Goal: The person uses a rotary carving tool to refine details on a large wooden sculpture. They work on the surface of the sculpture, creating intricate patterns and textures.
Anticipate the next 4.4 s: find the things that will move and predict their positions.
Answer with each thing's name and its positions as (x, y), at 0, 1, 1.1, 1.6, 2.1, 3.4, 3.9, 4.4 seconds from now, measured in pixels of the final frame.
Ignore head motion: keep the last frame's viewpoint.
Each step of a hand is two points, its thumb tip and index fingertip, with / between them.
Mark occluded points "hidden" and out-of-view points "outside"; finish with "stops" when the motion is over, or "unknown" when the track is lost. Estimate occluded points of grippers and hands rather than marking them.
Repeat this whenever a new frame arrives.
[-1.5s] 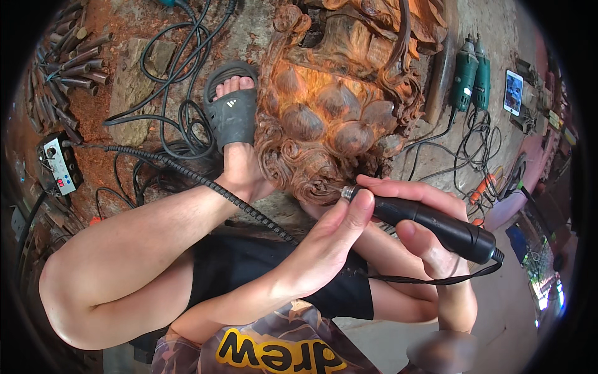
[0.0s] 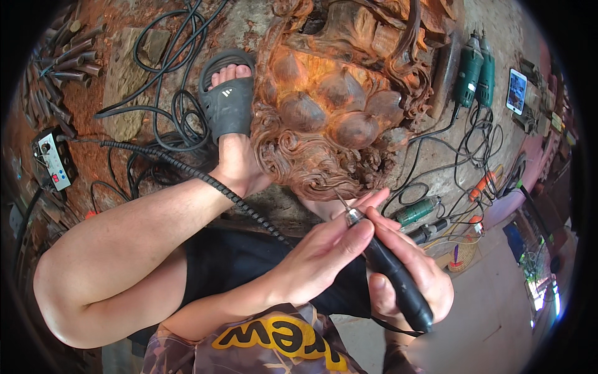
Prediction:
black rotary carving tool: (391, 269) (379, 257) (379, 257) (380, 256) (379, 253) (371, 261) (368, 263) (337, 267)
left hand: (367, 226)/(389, 204) (349, 203)/(374, 201) (349, 203)/(374, 201) (349, 203)/(376, 205) (348, 200)/(374, 201) (351, 207)/(374, 208) (348, 206)/(371, 207) (335, 209)/(345, 229)
right hand: (368, 286)/(377, 224) (359, 277)/(360, 212) (356, 274)/(360, 208) (356, 274)/(361, 209) (358, 261)/(361, 206) (358, 278)/(361, 214) (341, 275)/(366, 213) (315, 261)/(340, 223)

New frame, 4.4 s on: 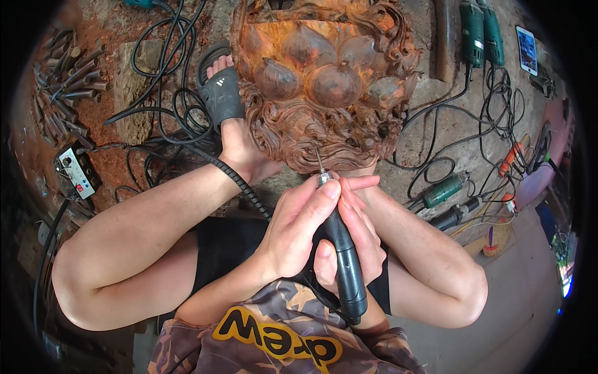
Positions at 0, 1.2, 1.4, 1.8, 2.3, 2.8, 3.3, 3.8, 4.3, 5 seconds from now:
black rotary carving tool: (342, 247) (346, 246) (349, 246) (355, 243) (355, 242) (360, 239) (360, 240) (362, 239) (367, 238) (372, 239)
left hand: (333, 180)/(353, 205) (331, 172)/(360, 192) (336, 174)/(365, 185) (341, 179)/(364, 176) (344, 179)/(364, 170) (348, 178)/(363, 170) (344, 177)/(359, 176) (342, 176)/(361, 175) (342, 173)/(362, 182) (347, 176)/(364, 179)
right hand: (316, 241)/(342, 196) (317, 233)/(348, 185) (322, 239)/(349, 189) (329, 242)/(351, 192) (329, 241)/(353, 190) (334, 237)/(357, 187) (338, 246)/(355, 184) (334, 236)/(353, 186) (338, 237)/(355, 185) (345, 236)/(359, 187)

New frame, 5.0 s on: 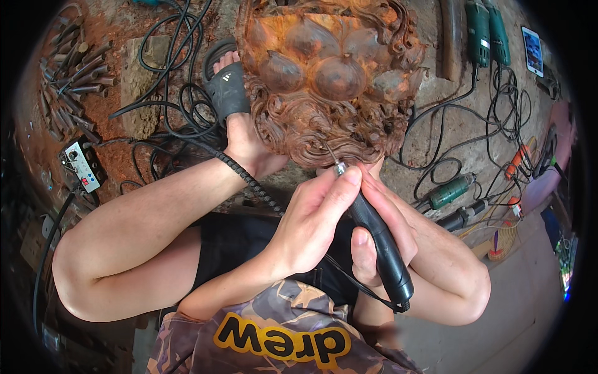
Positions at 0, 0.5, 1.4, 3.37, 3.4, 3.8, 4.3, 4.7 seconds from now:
black rotary carving tool: (376, 237) (364, 266) (414, 227) (410, 231) (409, 231) (403, 226) (408, 219) (403, 224)
left hand: (352, 171)/(369, 176) (348, 186)/(379, 181) (356, 165)/(393, 175) (351, 163)/(388, 171) (351, 163)/(388, 170) (349, 156)/(389, 168) (353, 158)/(395, 171) (352, 163)/(395, 170)
right hand: (348, 231)/(364, 182) (330, 259)/(364, 204) (374, 241)/(374, 159) (371, 231)/(371, 167) (370, 230)/(371, 167) (372, 233)/(369, 164) (377, 237)/(371, 167) (376, 258)/(368, 169)

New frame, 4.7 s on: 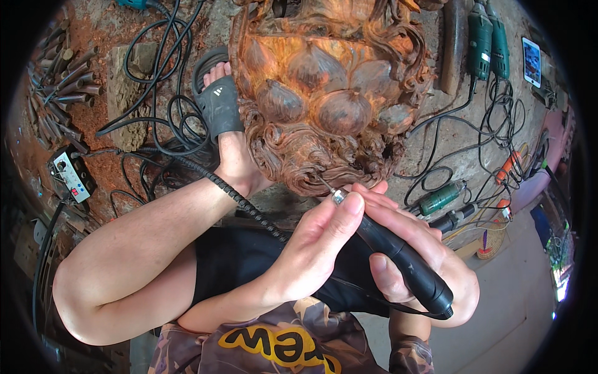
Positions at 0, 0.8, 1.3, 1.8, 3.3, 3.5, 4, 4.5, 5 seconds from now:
black rotary carving tool: (397, 253) (393, 258) (406, 249) (398, 239) (387, 254) (386, 254) (380, 259) (390, 254) (336, 278)
left hand: (350, 195)/(391, 197) (334, 182)/(384, 193) (370, 203)/(395, 194) (357, 190)/(391, 197) (350, 189)/(385, 202) (350, 190)/(385, 203) (349, 193)/(385, 204) (357, 191)/(386, 202) (325, 209)/(349, 231)
right hand: (370, 282)/(366, 200) (366, 270)/(362, 196) (383, 263)/(381, 200) (373, 245)/(369, 193) (360, 268)/(366, 204) (358, 265)/(363, 207) (366, 272)/(370, 208) (368, 276)/(381, 203) (307, 273)/(335, 226)

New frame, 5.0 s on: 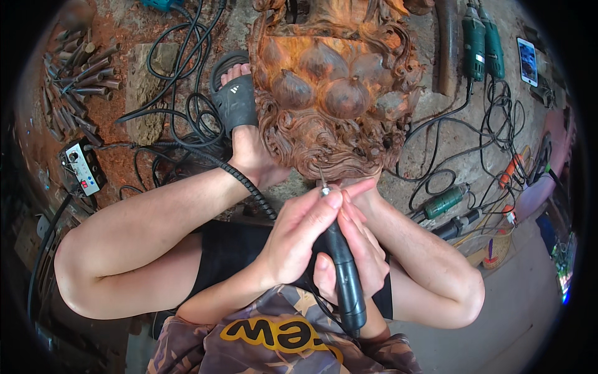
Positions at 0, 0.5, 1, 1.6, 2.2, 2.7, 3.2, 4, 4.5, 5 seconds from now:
left hand: (331, 189)/(354, 216) (333, 183)/(355, 213) (332, 185)/(353, 208) (334, 187)/(358, 184) (340, 192)/(354, 191) (344, 189)/(355, 198) (342, 187)/(355, 207) (342, 188)/(355, 189) (337, 188)/(352, 197) (337, 187)/(353, 210)
right hand: (314, 255)/(341, 208) (317, 249)/(346, 198) (312, 248)/(345, 202) (312, 243)/(343, 203) (321, 246)/(351, 204) (327, 251)/(357, 199) (324, 247)/(350, 203) (328, 254)/(351, 200) (325, 246)/(347, 203) (328, 244)/(350, 203)

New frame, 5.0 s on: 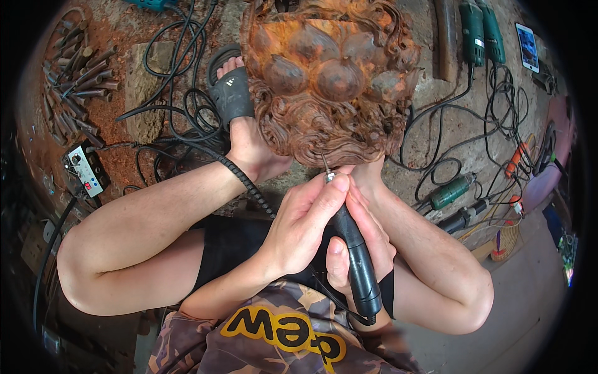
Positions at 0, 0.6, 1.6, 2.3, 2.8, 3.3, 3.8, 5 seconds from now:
black rotary carving tool: (354, 247) (353, 246) (329, 250) (342, 247) stops
left hand: (337, 174)/(355, 199) (339, 173)/(357, 195) (308, 169)/(335, 173) (336, 178)/(351, 189) (335, 173)/(351, 188) (332, 168)/(352, 189) stops
right hand: (329, 235)/(350, 190) (328, 231)/(350, 188) (309, 233)/(340, 193) (318, 230)/(344, 191) (316, 226)/(343, 187) (316, 231)/(345, 180) (317, 222)/(342, 181) (320, 225)/(344, 183)

